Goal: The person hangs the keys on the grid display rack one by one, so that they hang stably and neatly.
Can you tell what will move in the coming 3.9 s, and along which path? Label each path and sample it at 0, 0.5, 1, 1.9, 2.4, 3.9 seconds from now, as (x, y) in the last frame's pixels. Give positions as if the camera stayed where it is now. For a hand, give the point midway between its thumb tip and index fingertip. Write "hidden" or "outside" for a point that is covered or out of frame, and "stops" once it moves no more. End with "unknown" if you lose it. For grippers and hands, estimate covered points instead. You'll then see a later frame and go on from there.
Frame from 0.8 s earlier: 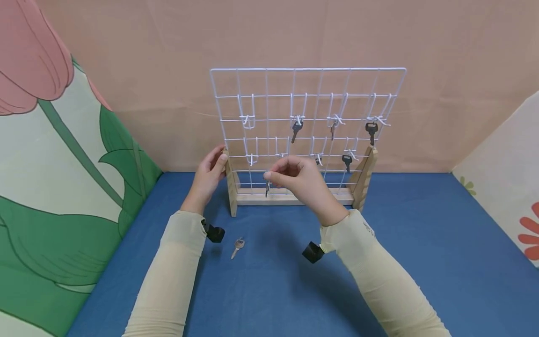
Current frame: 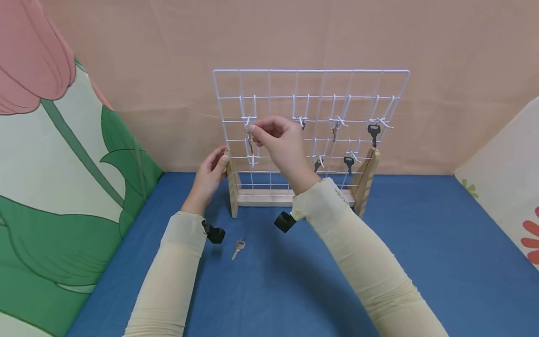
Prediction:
silver key with ring: (250, 142) (247, 137) (249, 135) (248, 130) stops
silver key with ring: (238, 248) (238, 248) (238, 248) (238, 248) (239, 248) (245, 223)
right hand: (245, 127) (243, 121) (244, 122) (246, 192) (240, 232) (243, 212)

